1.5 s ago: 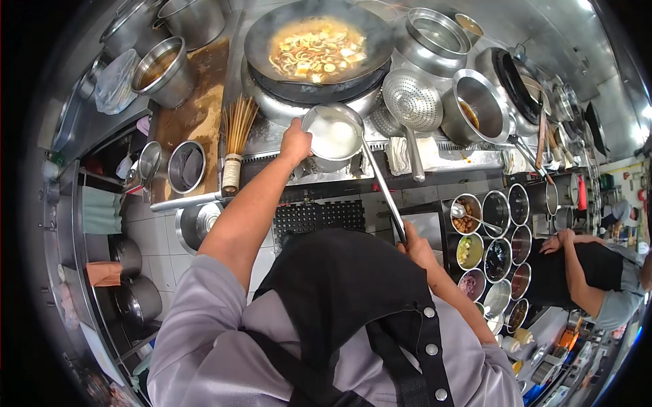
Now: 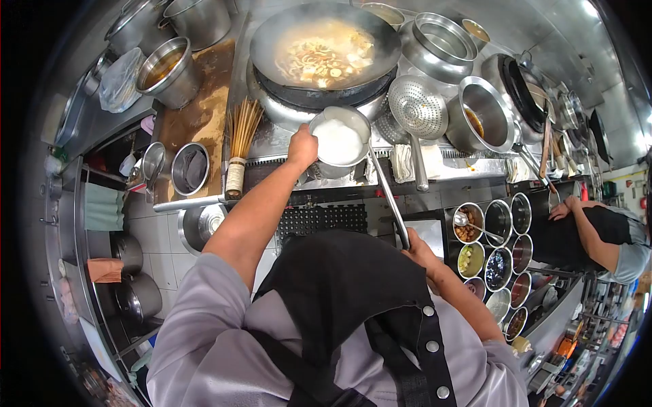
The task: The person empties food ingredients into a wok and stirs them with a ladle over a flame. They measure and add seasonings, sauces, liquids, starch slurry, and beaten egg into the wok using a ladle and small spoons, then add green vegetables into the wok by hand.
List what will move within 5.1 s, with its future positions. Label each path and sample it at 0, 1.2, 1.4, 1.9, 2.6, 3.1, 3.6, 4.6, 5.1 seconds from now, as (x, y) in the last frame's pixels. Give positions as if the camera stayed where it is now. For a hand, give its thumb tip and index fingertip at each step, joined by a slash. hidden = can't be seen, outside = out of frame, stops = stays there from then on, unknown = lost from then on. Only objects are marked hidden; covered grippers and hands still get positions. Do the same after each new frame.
small steel bowl of starch slurry: (339, 136) (331, 145) (334, 140) (338, 141) (333, 143) (339, 147) (336, 154) (333, 152) (305, 141)
long steel ladle with wooden grip: (379, 175) (385, 179) (390, 177) (382, 180) (390, 180) (392, 181) (383, 189) (385, 187) (380, 173)
left hand: (311, 136)/(310, 132) (307, 133)/(304, 128) (308, 135)/(306, 130) (316, 142)/(316, 130) (310, 145)/(309, 131) (316, 150)/(315, 135) (315, 154)/(316, 138) (312, 153)/(311, 136) (280, 157)/(275, 134)
right hand: (401, 249)/(403, 231) (413, 260)/(403, 242) (412, 263)/(403, 242) (398, 253)/(400, 234) (410, 264)/(402, 245) (405, 262)/(408, 244) (409, 271)/(401, 255) (418, 270)/(406, 252) (414, 281)/(406, 251)

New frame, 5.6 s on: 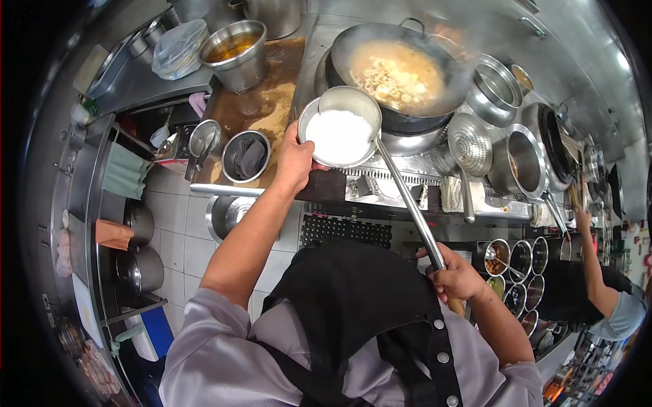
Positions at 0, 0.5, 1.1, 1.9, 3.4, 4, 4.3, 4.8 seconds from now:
small steel bowl of starch slurry: (337, 132) (307, 121) (329, 79) (331, 68) outside outside outside outside
long steel ladle with wooden grip: (403, 189) (368, 156) (442, 94) (463, 104) (461, 100) (457, 87) (457, 102) (448, 93)
left hand: (314, 139)/(310, 117) (285, 129)/(284, 109) (305, 93)/(297, 74) (311, 83)/(297, 64) outside outside outside outside
right hand: (432, 278)/(418, 252) (403, 260)/(390, 233) (467, 171)/(449, 146) (479, 136)/(470, 116) (464, 132)/(463, 117) (471, 117)/(461, 106) (470, 135)/(464, 121) (465, 125)/(455, 111)

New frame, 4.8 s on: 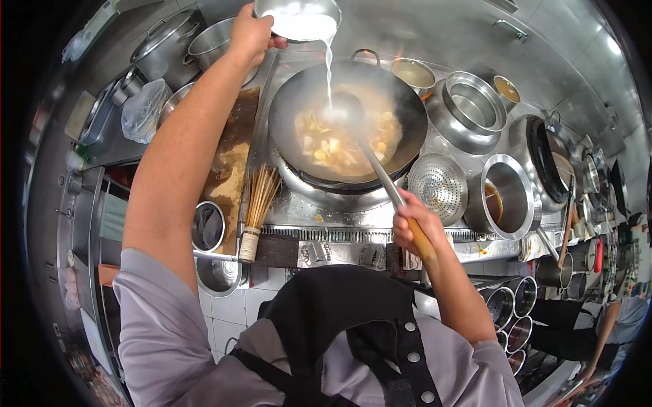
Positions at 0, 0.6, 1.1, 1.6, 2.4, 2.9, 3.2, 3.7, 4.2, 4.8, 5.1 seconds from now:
small steel bowl of starch slurry: (297, 16) (294, 23) (291, 26) (288, 23) (277, 38) (241, 133) (234, 187) (228, 204) (228, 206) (225, 202) (237, 187)
long steel ladle with wooden grip: (382, 173) (390, 174) (382, 184) (382, 183) (380, 193) (376, 185) (389, 174) (384, 179) (397, 172) (409, 175) (382, 175)
left hand: (272, 17)/(263, 4) (268, 26)/(258, 12) (265, 30)/(255, 15) (262, 27)/(253, 12) (255, 50)/(245, 35) (224, 156)/(215, 138) (221, 209)/(213, 194) (218, 228)/(207, 212) (217, 230)/(207, 213) (213, 226)/(203, 210) (224, 213)/(214, 196)
right hand: (398, 211)/(393, 190) (391, 221)/(397, 197) (384, 225)/(391, 201) (395, 222)/(393, 199) (392, 232)/(393, 209) (391, 227)/(391, 204) (387, 218)/(395, 192) (384, 224)/(393, 199) (393, 209)/(402, 185) (404, 215)/(416, 190) (401, 210)/(398, 192)

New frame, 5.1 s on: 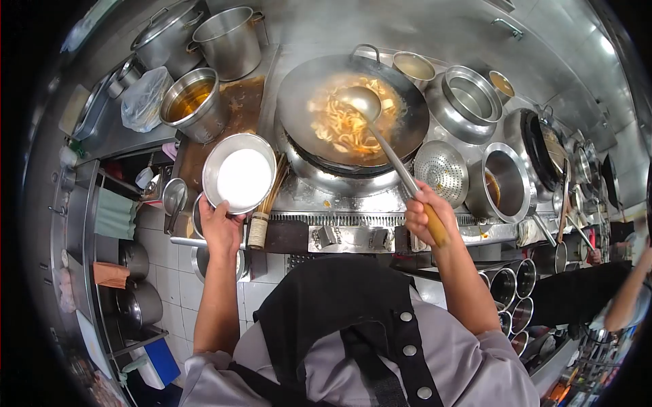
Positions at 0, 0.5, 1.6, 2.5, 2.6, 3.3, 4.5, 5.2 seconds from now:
small steel bowl of starch slurry: (239, 173) (216, 168) (282, 65) (350, 6) (345, 5) outside (242, 81) (219, 151)
long steel ladle with wooden grip: (393, 160) (394, 148) (398, 151) (418, 145) (412, 151) (417, 149) (398, 164) (375, 164)
left hand: (225, 200)/(214, 183) (200, 195)/(191, 176) (257, 82)/(247, 62) (330, 8)/outside (327, 9)/outside (331, 3)/outside (222, 99)/(218, 88) (207, 161)/(204, 155)
right hand: (414, 196)/(409, 178) (407, 196)/(407, 168) (414, 184)/(410, 168) (429, 185)/(425, 167) (412, 197)/(418, 174) (425, 190)/(424, 169) (417, 201)/(413, 179) (374, 202)/(384, 180)

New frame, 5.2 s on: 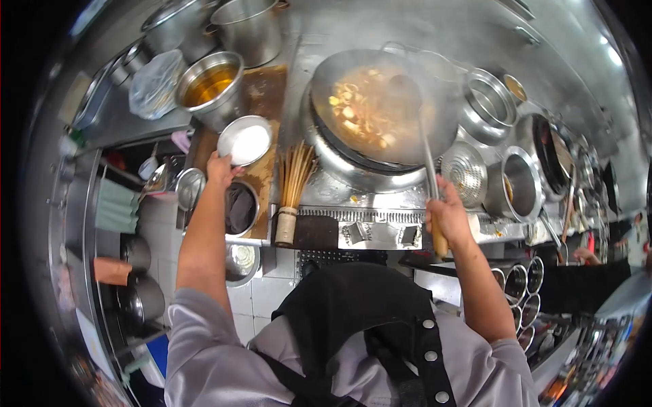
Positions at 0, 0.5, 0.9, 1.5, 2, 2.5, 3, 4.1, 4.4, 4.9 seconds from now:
long steel ladle with wooden grip: (428, 161) (424, 165) (447, 164) (434, 163) (426, 159) (478, 185) (472, 210) (474, 216) (474, 216) (464, 223)
large black wok: (384, 108) (384, 108) (384, 108) (384, 108) (392, 98) (387, 99) (392, 79) (407, 60) (391, 79) (385, 92)
left hand: (231, 151)/(227, 145) (353, 259)/(352, 254) (426, 270)/(430, 252) (444, 221)/(448, 211) (408, 156)/(395, 161) (418, 156)/(403, 160) (428, 136)/(418, 134) (434, 139)/(429, 124) (415, 177)/(420, 147) (408, 172)/(412, 153)
right hand: (429, 198)/(434, 176) (431, 200)/(436, 179) (459, 199)/(460, 178) (466, 198)/(458, 176) (450, 201)/(448, 179) (478, 246)/(488, 221) (465, 264)/(481, 247) outside outside (458, 304)/(474, 296)

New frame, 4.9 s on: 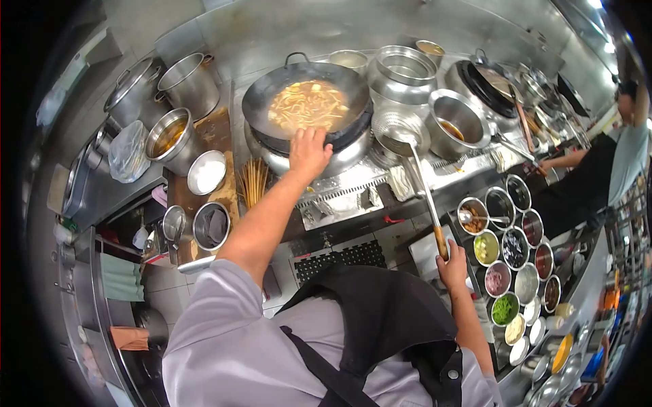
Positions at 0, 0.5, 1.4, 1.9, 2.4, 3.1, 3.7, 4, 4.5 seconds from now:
long steel ladle with wooden grip: (422, 181) (432, 141) (367, 126) (371, 129) (385, 128) (413, 126) (483, 164) (501, 238) (545, 375)
large black wok: (307, 102) (293, 91) (286, 90) (290, 86) (291, 86) (293, 85) (303, 81) (327, 88) (373, 94)
left hand: (328, 144)/(324, 127) (327, 134)/(324, 127) (324, 135)/(322, 126) (326, 133)/(325, 125) (326, 133)/(325, 124) (327, 130)/(325, 126) (330, 122)/(327, 119) (330, 114)/(326, 109) (411, 192)/(412, 177)
right hand: (443, 251)/(453, 236) (410, 187)/(420, 167) (360, 140)/(364, 127) (361, 141)/(367, 128) (391, 159)/(392, 139) (408, 168)/(411, 149) (449, 230)/(466, 212) (491, 299)/(493, 274) (514, 404)/(527, 389)

